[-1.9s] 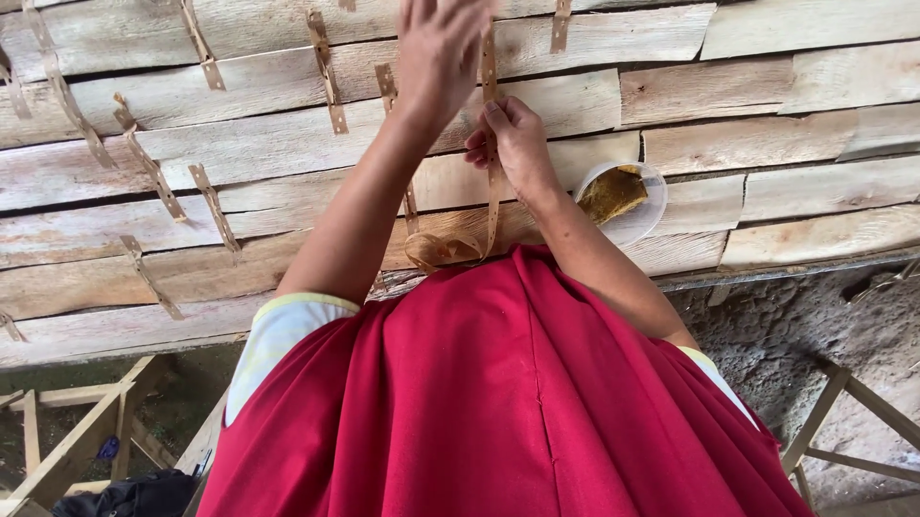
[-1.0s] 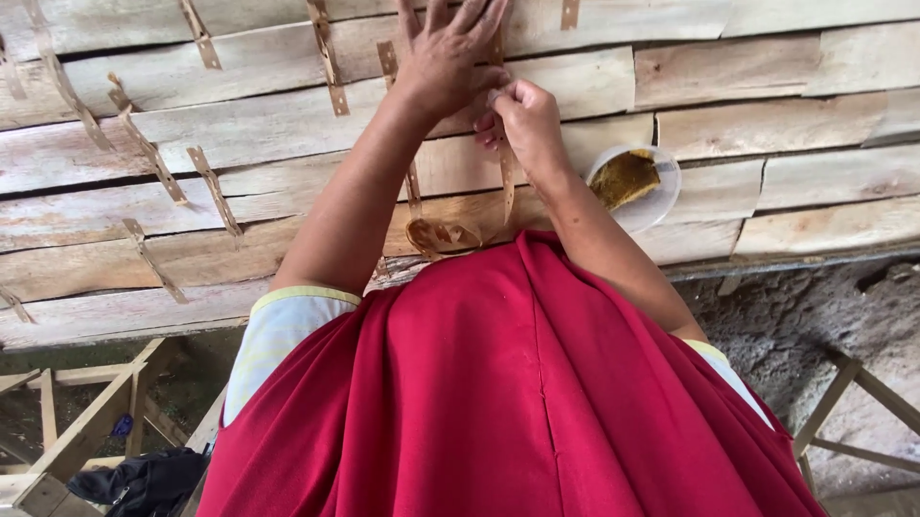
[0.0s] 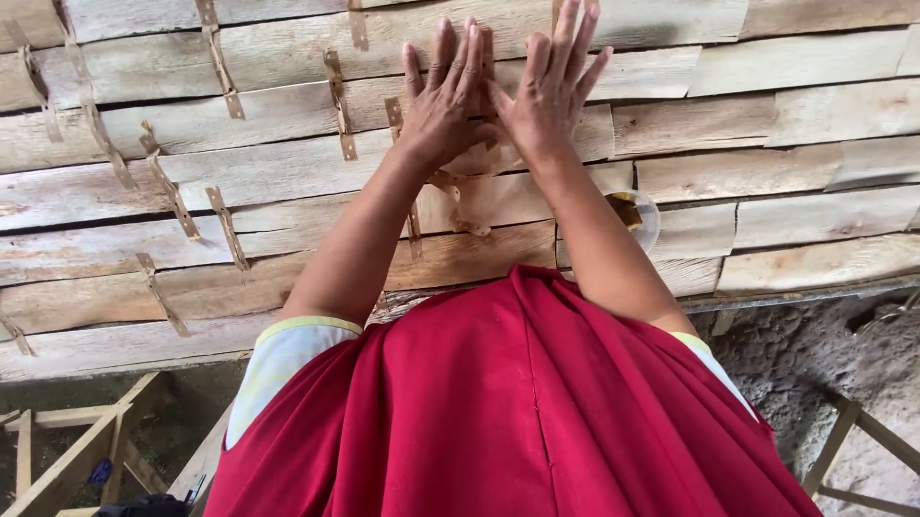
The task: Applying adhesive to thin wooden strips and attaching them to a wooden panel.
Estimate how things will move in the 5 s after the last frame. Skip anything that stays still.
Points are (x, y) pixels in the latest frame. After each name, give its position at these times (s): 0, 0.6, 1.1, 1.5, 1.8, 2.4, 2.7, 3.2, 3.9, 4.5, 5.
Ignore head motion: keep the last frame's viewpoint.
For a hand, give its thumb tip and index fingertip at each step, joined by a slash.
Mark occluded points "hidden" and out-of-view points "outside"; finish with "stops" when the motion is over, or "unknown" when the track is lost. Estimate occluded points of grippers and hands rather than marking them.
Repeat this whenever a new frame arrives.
perforated brown paper tape: (457, 194) (460, 178) (451, 191) (457, 178) (462, 177) (494, 169) (498, 167) (480, 168) (473, 189) (582, 190) (615, 242)
left hand: (501, 135)/(474, 33) (498, 135)/(479, 34) (499, 137)/(494, 46) (506, 147)/(494, 43) (486, 81)/(489, 25) (576, 39)/outside (577, 34)/outside (475, 44)/(480, 0) (538, 74)/(528, 21) (589, 119)/(601, 74) (582, 274)/(586, 286)
right hand: (486, 83)/(537, 31) (486, 72)/(534, 7) (489, 113)/(517, 45) (478, 128)/(517, 66) (549, 100)/(574, 87) (575, 96)/(600, 79) (574, 99)/(599, 84) (568, 96)/(595, 86) (514, 142)/(538, 130) (599, 133)/(606, 119) (664, 192)/(681, 184)

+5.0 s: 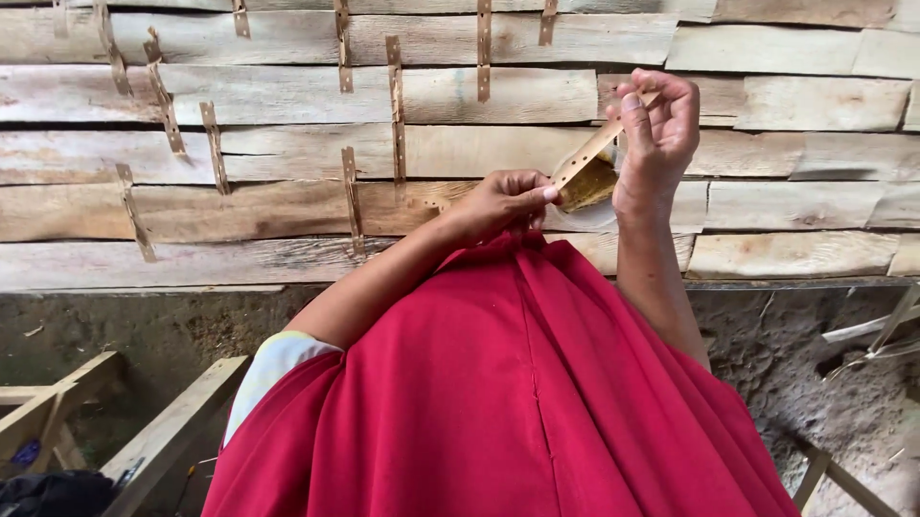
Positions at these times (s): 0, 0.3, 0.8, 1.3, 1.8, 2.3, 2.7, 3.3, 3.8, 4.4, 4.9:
perforated brown paper tape: (586, 152) (619, 173) (629, 163) (636, 183) (636, 255) (643, 206) (698, 216) (891, 124) (778, 92) (619, 77) (654, 51)
clear plastic tub with yellow-brown adhesive sponge: (592, 187) (592, 187) (592, 187) (593, 180) (604, 178) (767, 180) (757, 191) stops
left hand: (555, 189)/(558, 207) (552, 220)/(543, 247) (564, 206)/(559, 234) (575, 222)/(576, 236) (624, 262)/(623, 298) (623, 237)/(641, 224) (692, 253)/(701, 235) (632, 148)/(638, 105) (600, 70)/(603, 17) (597, 76)/(604, 24) (596, 76)/(601, 23)
right hand: (632, 96)/(646, 85) (704, 119)/(713, 109) (670, 165)/(701, 165) (553, 233)/(565, 179) (577, 217)/(574, 184) (714, 204)/(734, 166) (731, 212)/(682, 199) (892, 117)/(873, 123) (768, 97)/(753, 101) (606, 119)/(629, 89) (648, 72)/(637, 80)

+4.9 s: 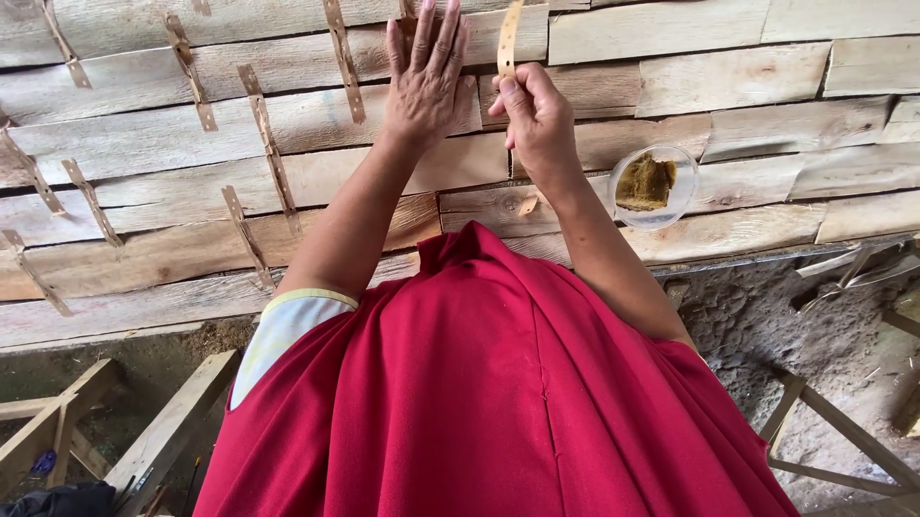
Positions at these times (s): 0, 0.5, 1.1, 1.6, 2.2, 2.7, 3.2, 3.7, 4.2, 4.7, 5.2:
perforated brown paper tape: (507, 60) (525, 87) (541, 189) (546, 178) (545, 178) (489, 106) (486, 111) (487, 119) (482, 119) (483, 129) (483, 131)
left hand: (474, 77)/(467, 18) (475, 76)/(467, 20) (475, 73)/(463, 14) (471, 72)/(466, 12) (471, 70)/(466, 13) (455, 66)/(461, 14) (475, 84)/(493, 34) (481, 76)/(491, 34) (484, 74)/(490, 33) (485, 80)/(488, 34) (491, 107)/(488, 36)
right hand: (504, 86)/(497, 93) (511, 96)/(521, 96) (535, 30)/(538, 12) (533, 34)/(536, 15) (525, 40)/(532, 25) (488, 112)/(479, 124) (486, 118)/(486, 136) (481, 127)/(481, 139) (481, 132)/(482, 141) (482, 141)/(480, 162) (479, 140)/(487, 169)

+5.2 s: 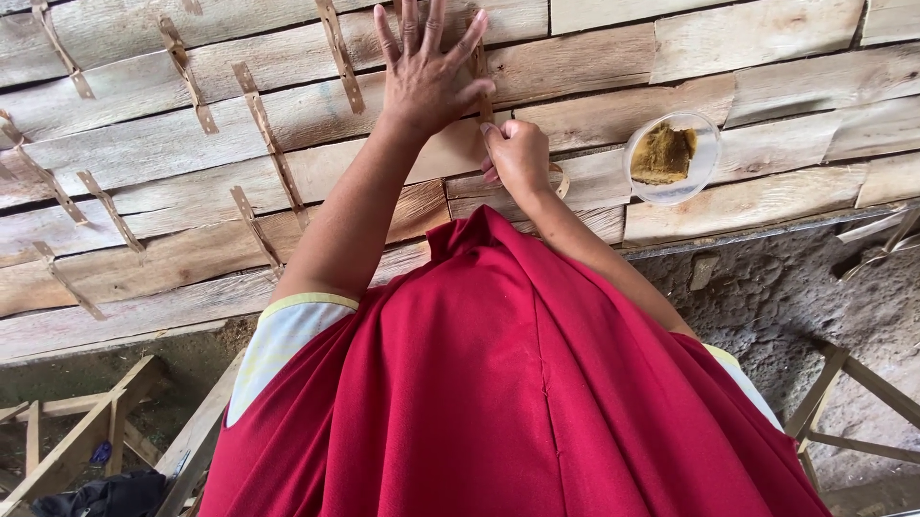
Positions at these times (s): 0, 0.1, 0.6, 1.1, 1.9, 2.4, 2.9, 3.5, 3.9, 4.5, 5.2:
perforated brown paper tape: (486, 115) (486, 116) (488, 120) (493, 131) (502, 143) (503, 143) (503, 146) (503, 142) (502, 142) (591, 166) (564, 185)
left hand: (493, 88)/(485, 13) (494, 100)/(486, 14) (496, 111)/(488, 15) (495, 108)/(486, 11) (499, 106)/(482, 8) (496, 106)/(477, 2) (499, 105)/(474, 1) (499, 112)/(484, 10) (483, 110)/(498, 52) (490, 112)/(498, 73) (492, 118)/(497, 77)
right hand: (483, 124)/(492, 155) (482, 124)/(492, 154) (483, 127)/(492, 156) (487, 173)/(493, 162) (492, 58)/(512, 53) (488, 46)/(514, 46) (489, 48)/(515, 50) (488, 93)/(519, 86) (504, 87)/(517, 69) (490, 151)/(505, 134) (503, 156)/(490, 139)

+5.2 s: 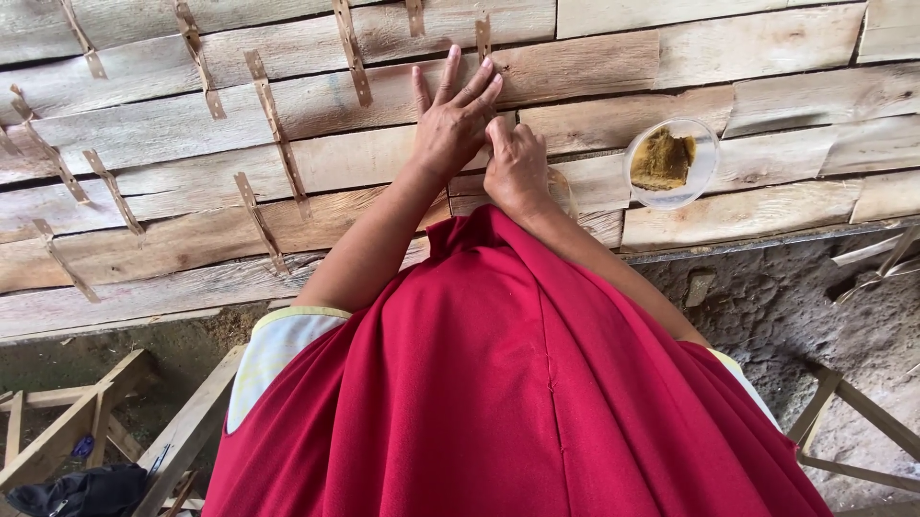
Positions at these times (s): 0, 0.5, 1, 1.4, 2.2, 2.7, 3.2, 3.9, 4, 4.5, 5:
perforated brown paper tape: (561, 187) (598, 80) (617, 51) (609, 50) (595, 39) (604, 53) (601, 9) (612, 23) (617, 28) (557, 140) (516, 234)
left hand: (493, 119)/(500, 80) (499, 131)/(498, 70) (495, 133)/(471, 55) (493, 134)/(470, 53) (495, 131)/(476, 55) (496, 133)/(475, 55) (497, 137)/(479, 54) (497, 130)/(477, 50) (499, 135)/(481, 54) (534, 167)/(506, 64) (497, 263)/(509, 275)
right hand: (502, 156)/(491, 139) (565, 55)/(578, 53) (474, 70)/(522, 4) (467, 49)/outside (487, 105)/(498, 13) (487, 45)/outside (467, 39)/outside (487, 97)/(497, 40) (484, 111)/(495, 53) (559, 157)/(558, 135) (582, 211)/(546, 200)

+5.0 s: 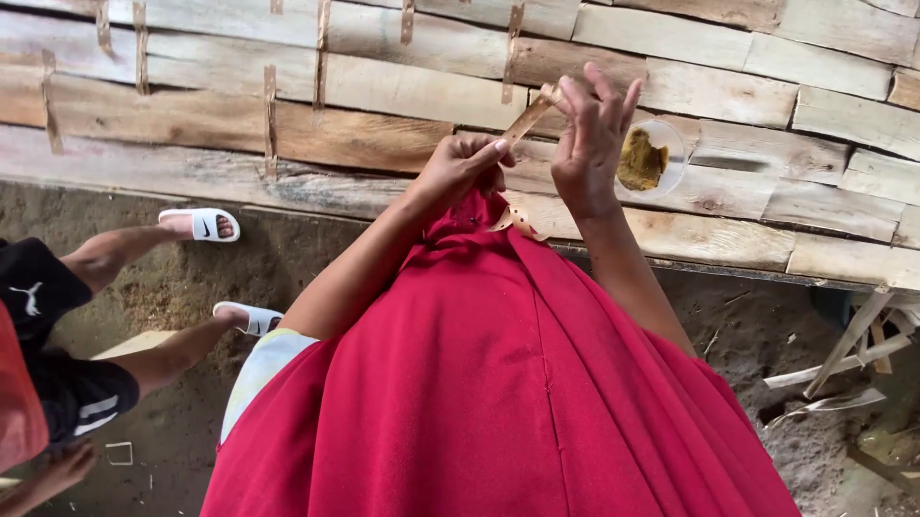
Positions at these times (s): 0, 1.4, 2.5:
perforated brown paper tape: (526, 122) (490, 247) (513, 271)
left hand: (505, 143)/(510, 167) (471, 255)/(477, 265) (503, 274)/(508, 259)
right hand: (583, 124)/(561, 85) (520, 243)/(511, 239) (534, 267)/(527, 263)

